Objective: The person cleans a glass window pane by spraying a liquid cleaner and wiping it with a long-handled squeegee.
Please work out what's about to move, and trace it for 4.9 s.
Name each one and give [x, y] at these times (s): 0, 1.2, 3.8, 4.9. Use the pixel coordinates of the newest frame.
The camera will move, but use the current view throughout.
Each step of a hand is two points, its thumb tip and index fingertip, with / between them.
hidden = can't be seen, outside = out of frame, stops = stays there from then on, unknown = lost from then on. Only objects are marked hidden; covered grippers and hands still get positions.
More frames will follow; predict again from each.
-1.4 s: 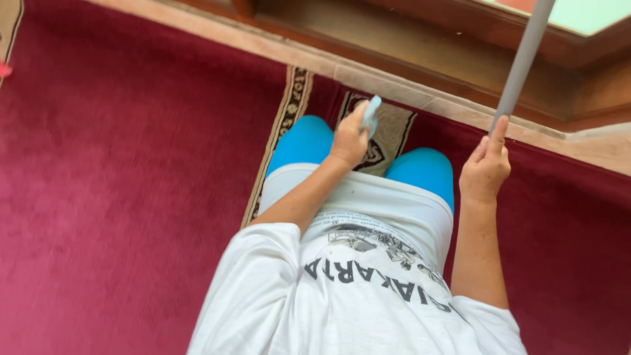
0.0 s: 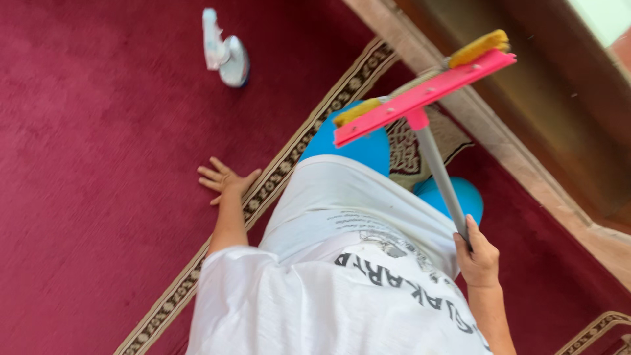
pink squeegee with yellow sponge and grey handle: [429, 146] [261, 36] hidden [444, 237]
spray bottle of blue glass cleaner: [229, 56] [229, 56] hidden outside
left hand: [262, 173]/[209, 158] [262, 171]/[209, 178] [144, 63]/[107, 56] outside/[105, 350]
right hand: [455, 234]/[468, 216] [357, 125]/[368, 105] unknown

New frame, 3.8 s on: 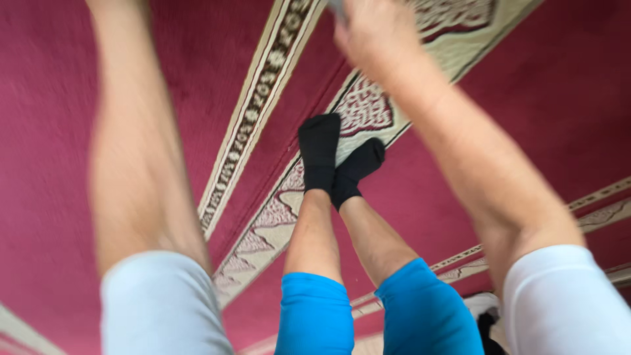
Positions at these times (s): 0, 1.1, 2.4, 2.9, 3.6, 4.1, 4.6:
left hand: [194, 35]/[143, 34] outside unknown

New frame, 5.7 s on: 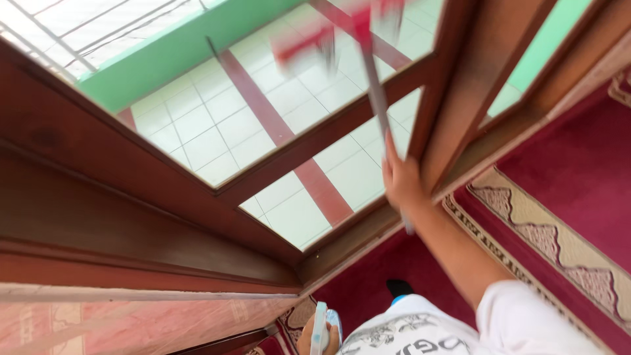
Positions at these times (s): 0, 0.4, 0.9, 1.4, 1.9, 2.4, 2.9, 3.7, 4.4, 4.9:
pink squeegee with yellow sponge and grey handle: [376, 89] [405, 14] [400, 76] [361, 114] [310, 93] [319, 170] [254, 113] [338, 197] [351, 142] [383, 156]
spray bottle of blue glass cleaner: [325, 327] [330, 319] [331, 321] [335, 336] [332, 330] [325, 345] [327, 344] [322, 344] [330, 344] [331, 341]
left hand: [333, 327]/[319, 309] [339, 317]/[326, 301] [342, 323]/[332, 304] [345, 333]/[333, 315] [342, 330]/[332, 312] [335, 343]/[325, 326] [336, 342]/[328, 324] [332, 340]/[330, 334] [340, 341]/[335, 330] [341, 337]/[335, 328]
right hand: [385, 160]/[392, 132] [395, 47]/[414, 5] [394, 143]/[406, 112] [363, 182]/[371, 158] [303, 94]/[299, 70] [328, 221]/[329, 202] [265, 144]/[258, 121] [308, 140]/[304, 119] [349, 163]/[355, 146] [387, 208]/[391, 187]

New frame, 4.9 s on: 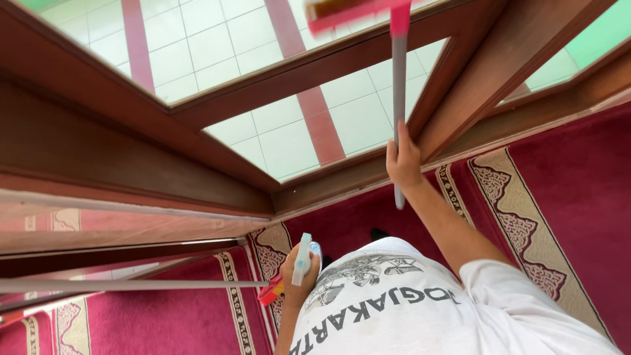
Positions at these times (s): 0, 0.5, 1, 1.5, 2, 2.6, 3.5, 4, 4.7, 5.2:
pink squeegee with yellow sponge and grey handle: [399, 74] [423, 42] [401, 79] [391, 62] [380, 43] [354, 45] [331, 74] [306, 32] [411, 81] [410, 128]
spray bottle of blue glass cleaner: [307, 257] [309, 251] [305, 252] [313, 247] [312, 250] [308, 251] [303, 260] [302, 258] [302, 270] [331, 295]
left hand: [317, 255]/[312, 246] [318, 253]/[312, 240] [315, 252]/[307, 237] [323, 248]/[316, 233] [321, 250]/[314, 234] [318, 251]/[313, 236] [312, 261]/[308, 245] [312, 259]/[308, 245] [312, 273]/[309, 258] [339, 296]/[333, 280]
right hand: [389, 136]/[401, 111] [416, 20]/outside [389, 141]/[403, 119] unknown

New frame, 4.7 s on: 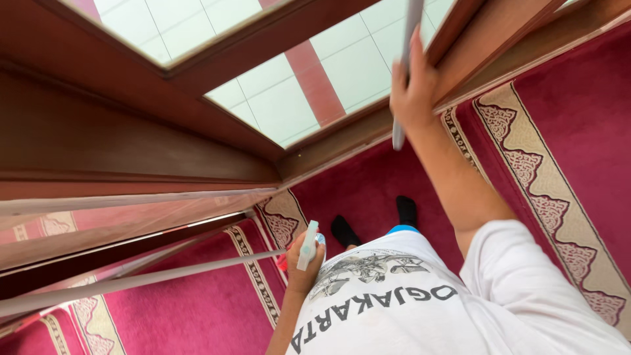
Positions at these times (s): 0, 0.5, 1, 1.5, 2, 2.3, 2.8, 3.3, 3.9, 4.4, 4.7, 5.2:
pink squeegee with yellow sponge and grey handle: [412, 25] [414, 82] [441, 96] [404, 146] [358, 163] [379, 168] [459, 173] [427, 178] [393, 124] [383, 111] [372, 123] [349, 133]
spray bottle of blue glass cleaner: [312, 244] [344, 265] [358, 261] [346, 248] [318, 205] [323, 205] [338, 185] [322, 224] [328, 240] [326, 250] [318, 255] [318, 265]
left hand: [323, 246]/[318, 232] [352, 264]/[344, 250] [367, 263]/[361, 248] [351, 242]/[341, 232] [319, 200]/[315, 194] [328, 198]/[326, 194] [337, 180]/[331, 173] [316, 218]/[306, 215] [333, 233]/[318, 226] [335, 243]/[322, 234] [326, 248]/[313, 241] [326, 254]/[313, 251]
right hand: [396, 63]/[412, 31] [396, 116]/[413, 93] [416, 134]/[440, 112] [408, 193]/[413, 172] [354, 191]/[358, 176] [367, 195]/[370, 182] [443, 184]/[463, 166] [418, 191]/[430, 166] [388, 129]/[400, 119] [379, 131]/[388, 120] [369, 133]/[380, 127] [349, 139]/[353, 134]

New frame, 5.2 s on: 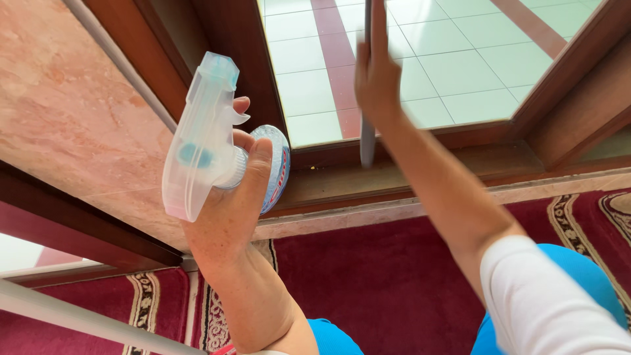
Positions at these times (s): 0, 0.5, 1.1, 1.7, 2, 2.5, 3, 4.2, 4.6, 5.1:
pink squeegee with yellow sponge and grey handle: [369, 25] [380, 83] [553, 9] [556, 76] [538, 93] [473, 164] [436, 60] [435, 64] [421, 63] [404, 115]
spray bottle of blue glass cleaner: [237, 163] [291, 152] [408, 87] [369, 126] [345, 137] [426, 226] [416, 257] [446, 274] stops
left hand: [264, 145]/[238, 107] [302, 141]/[286, 100] [399, 105]/[387, 75] [371, 100]/[357, 92] [343, 110]/[332, 104] [440, 235]/[438, 206] [407, 274]/[415, 233] [393, 220]/[406, 190] [360, 186]/[368, 163] [380, 159]/[393, 135]
right hand: [364, 51]/[376, 18] [367, 153]/[383, 128] [542, 15]/outside [548, 67]/[540, 59] [528, 75]/[516, 86] [493, 83]/[483, 94] [424, 101]/[451, 56] [425, 73]/[447, 37] [418, 56]/[441, 17] [400, 18]/[408, 16]

